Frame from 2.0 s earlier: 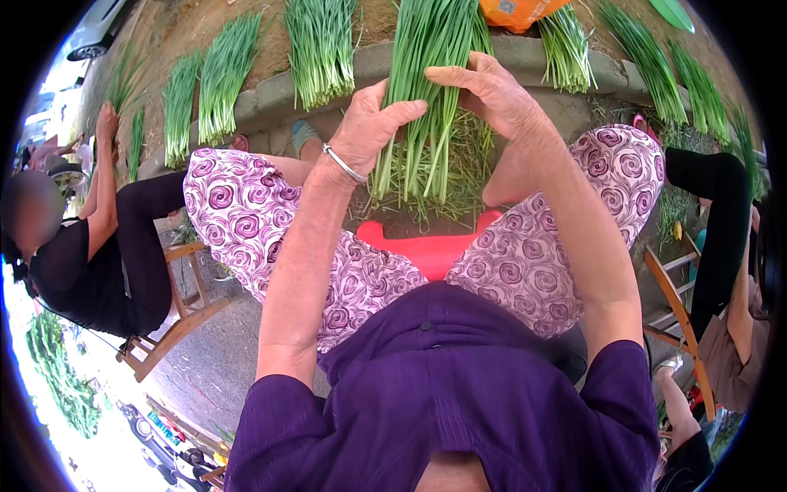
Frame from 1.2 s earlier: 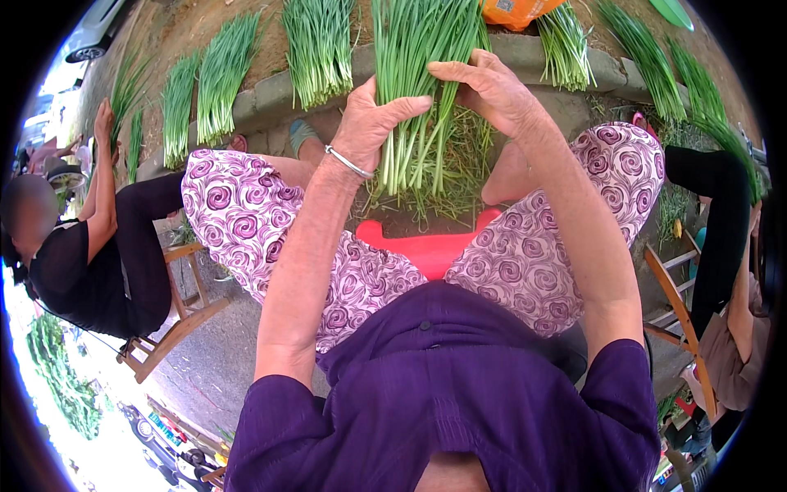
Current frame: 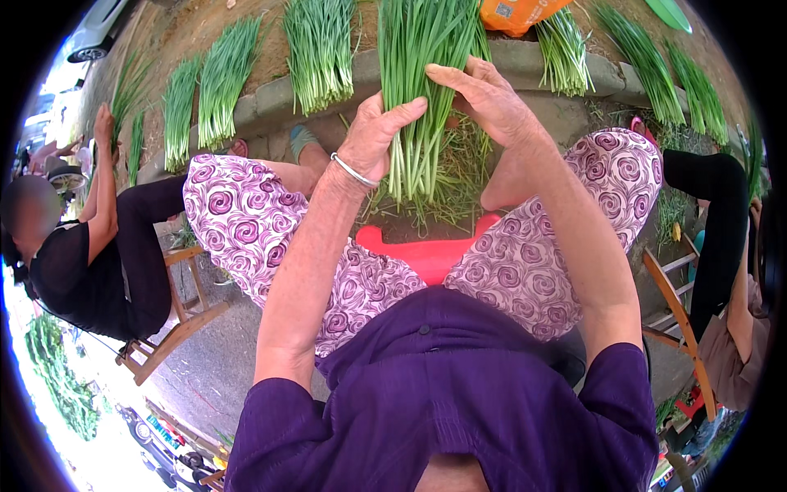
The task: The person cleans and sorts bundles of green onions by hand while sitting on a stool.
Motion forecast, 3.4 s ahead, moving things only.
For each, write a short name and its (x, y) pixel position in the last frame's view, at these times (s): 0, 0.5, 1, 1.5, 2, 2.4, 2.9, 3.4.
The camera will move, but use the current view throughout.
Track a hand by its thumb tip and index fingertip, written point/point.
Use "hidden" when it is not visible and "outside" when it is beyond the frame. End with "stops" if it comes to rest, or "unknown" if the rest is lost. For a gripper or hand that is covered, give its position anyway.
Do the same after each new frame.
bunch of green onions: (422, 76) (419, 78) (401, 72) (398, 75) (399, 75) (385, 72) (426, 86) (390, 73)
left hand: (425, 101)/(436, 88) (425, 98)/(444, 94) (421, 101)/(423, 90) (416, 96)/(419, 88) (414, 94)/(418, 85) (399, 91)/(403, 79) (438, 116)/(445, 111) (400, 91)/(409, 88)
right hand: (432, 70)/(424, 72) (431, 65)/(426, 79) (428, 93)/(433, 84) (440, 88)/(440, 88) (437, 87)/(440, 87) (438, 75)/(425, 74) (481, 41)/(474, 42) (466, 51)/(464, 65)

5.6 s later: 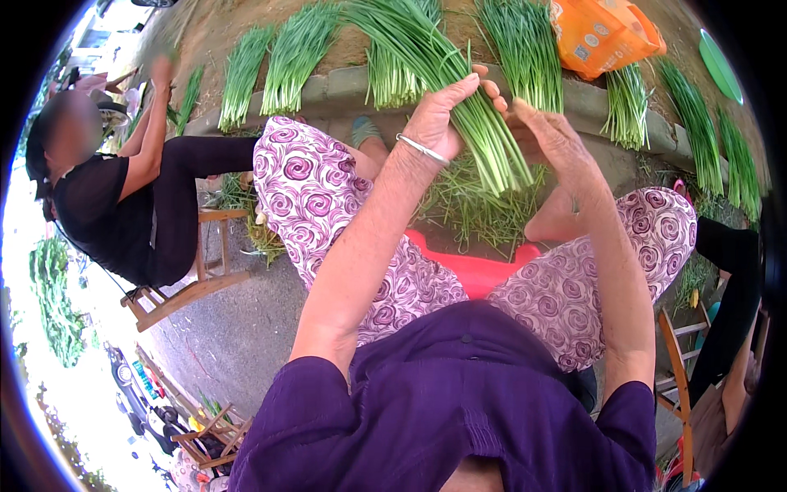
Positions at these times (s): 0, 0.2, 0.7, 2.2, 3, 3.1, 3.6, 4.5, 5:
bunch of green onions: (450, 80) (447, 74) (418, 69) (449, 74) (506, 99) (507, 106) (520, 109) (514, 100) (554, 124)
left hand: (473, 78)/(486, 74) (467, 73)/(479, 68) (433, 56)/(448, 49) (486, 95)/(494, 90) (506, 133)/(506, 151) (506, 135)/(506, 155) (517, 131)/(519, 161) (508, 115)/(524, 148) (531, 148)/(528, 172)
right hand: (525, 107)/(508, 119) (518, 123)/(500, 108) (519, 120)/(490, 134) (445, 199)/(445, 211) (630, 56)/(612, 59) (652, 63)/(636, 62) (664, 74)/(654, 67) (665, 78)/(657, 73) (663, 69)/(652, 61)

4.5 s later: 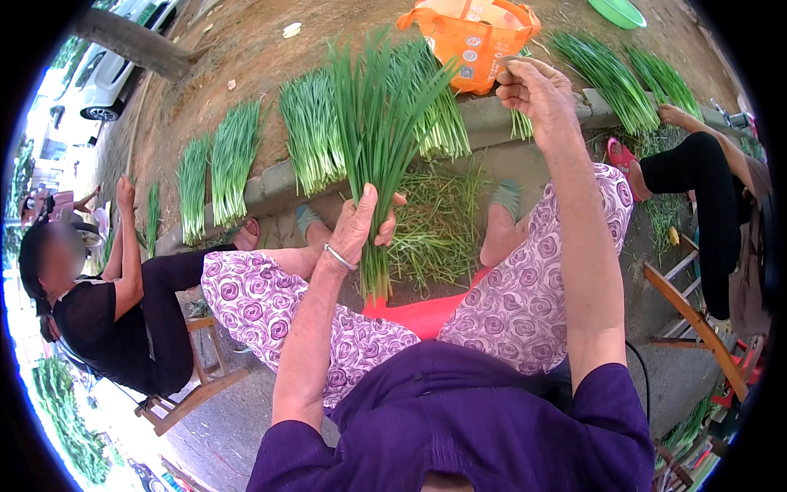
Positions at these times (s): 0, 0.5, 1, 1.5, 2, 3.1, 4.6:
bunch of green onions: (374, 166) (413, 173) (435, 183) (438, 183) (439, 183) (421, 168) (441, 181)
left hand: (369, 185)/(402, 203) (405, 202)/(418, 219) (421, 213)/(426, 229) (422, 214)/(426, 232) (423, 215)/(425, 229) (414, 201)/(408, 213) (427, 211)/(417, 211)
right hand: (513, 63)/(503, 63) (499, 59)/(489, 55) (501, 79)/(491, 65) (510, 90)/(500, 83) (512, 88)/(508, 82) (510, 109)/(502, 111) (498, 95)/(502, 97)

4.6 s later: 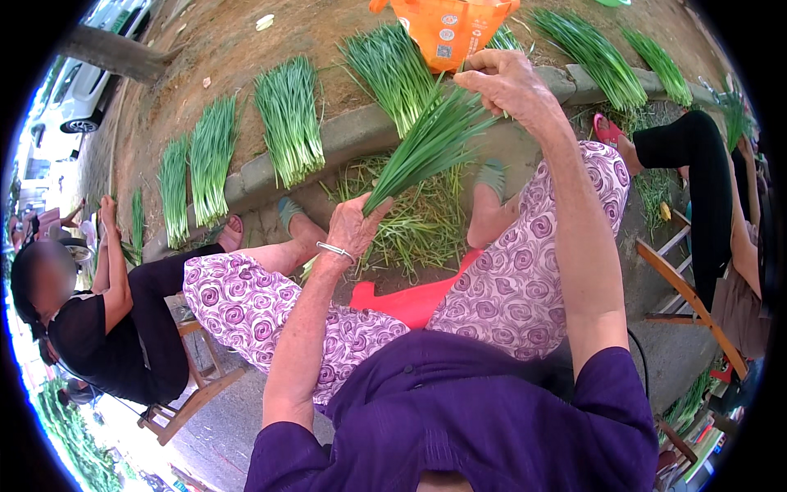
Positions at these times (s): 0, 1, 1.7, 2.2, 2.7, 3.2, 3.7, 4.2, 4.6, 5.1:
bunch of green onions: (403, 170) (381, 152) (349, 154) (364, 159) (378, 165) (352, 161) (303, 141) (347, 152) (353, 152) (346, 154)
left hand: (391, 202)/(380, 201) (371, 189)/(362, 202) (343, 172)/(370, 190) (360, 179)/(381, 200) (376, 187)/(393, 209) (348, 170)/(377, 191) (292, 145)/(343, 165) (341, 174)/(369, 200) (344, 176)/(369, 201) (338, 178)/(362, 200)
right hand: (461, 78)/(465, 80) (478, 80)/(479, 77) (441, 152)/(439, 149) (459, 64)/(450, 65) (472, 61)/(460, 59) (442, 71)/(431, 74) (426, 61)/(413, 64) (439, 47)/(422, 50) (491, 30)/(476, 28) (473, 48)/(453, 45)

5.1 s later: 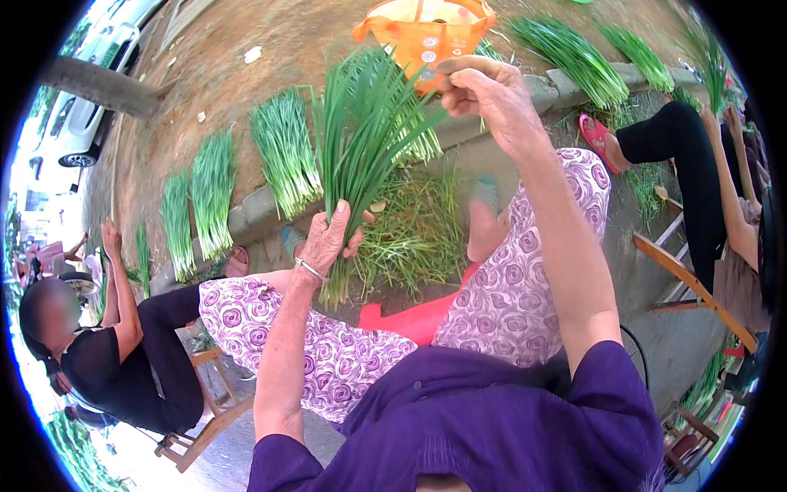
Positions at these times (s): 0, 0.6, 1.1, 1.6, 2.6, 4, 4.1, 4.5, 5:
right hand: (458, 73)/(440, 72) (447, 79)/(431, 75) (457, 76)/(445, 76) (437, 92)/(431, 101) (443, 88)/(438, 91) (452, 99)/(435, 103) (452, 83)/(436, 87) (449, 86)/(439, 85) (456, 78)/(447, 82)

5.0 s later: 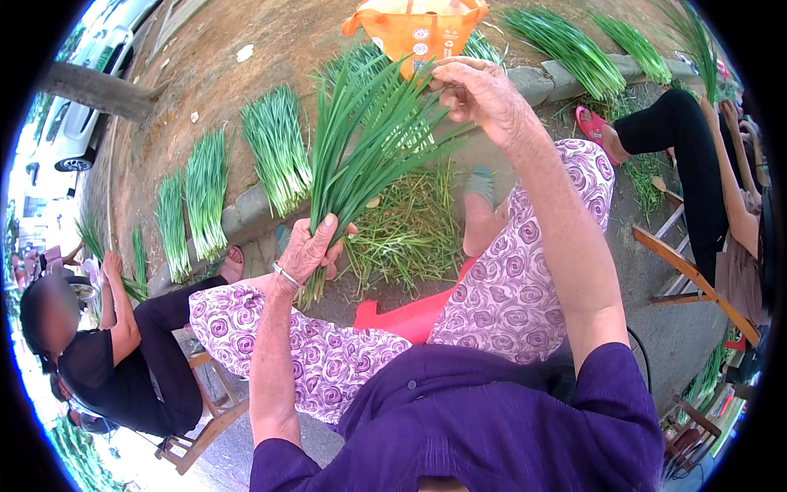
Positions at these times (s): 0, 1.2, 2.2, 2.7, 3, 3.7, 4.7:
bunch of green onions: (343, 184) (287, 206) (265, 205) (273, 200) (273, 202) (281, 202) (299, 209)
left hand: (336, 214)/(352, 233) (245, 177)/(294, 169) (215, 174)/(243, 161) (255, 174)/(264, 174) (258, 173)/(266, 172) (266, 174)/(277, 165) (278, 160)/(305, 155)
right hand: (440, 71)/(431, 75) (376, 159)/(376, 167) (327, 233)/(333, 232) (351, 196)/(355, 206) (347, 204)/(347, 217) (332, 199)/(344, 206) (312, 252)/(316, 259)

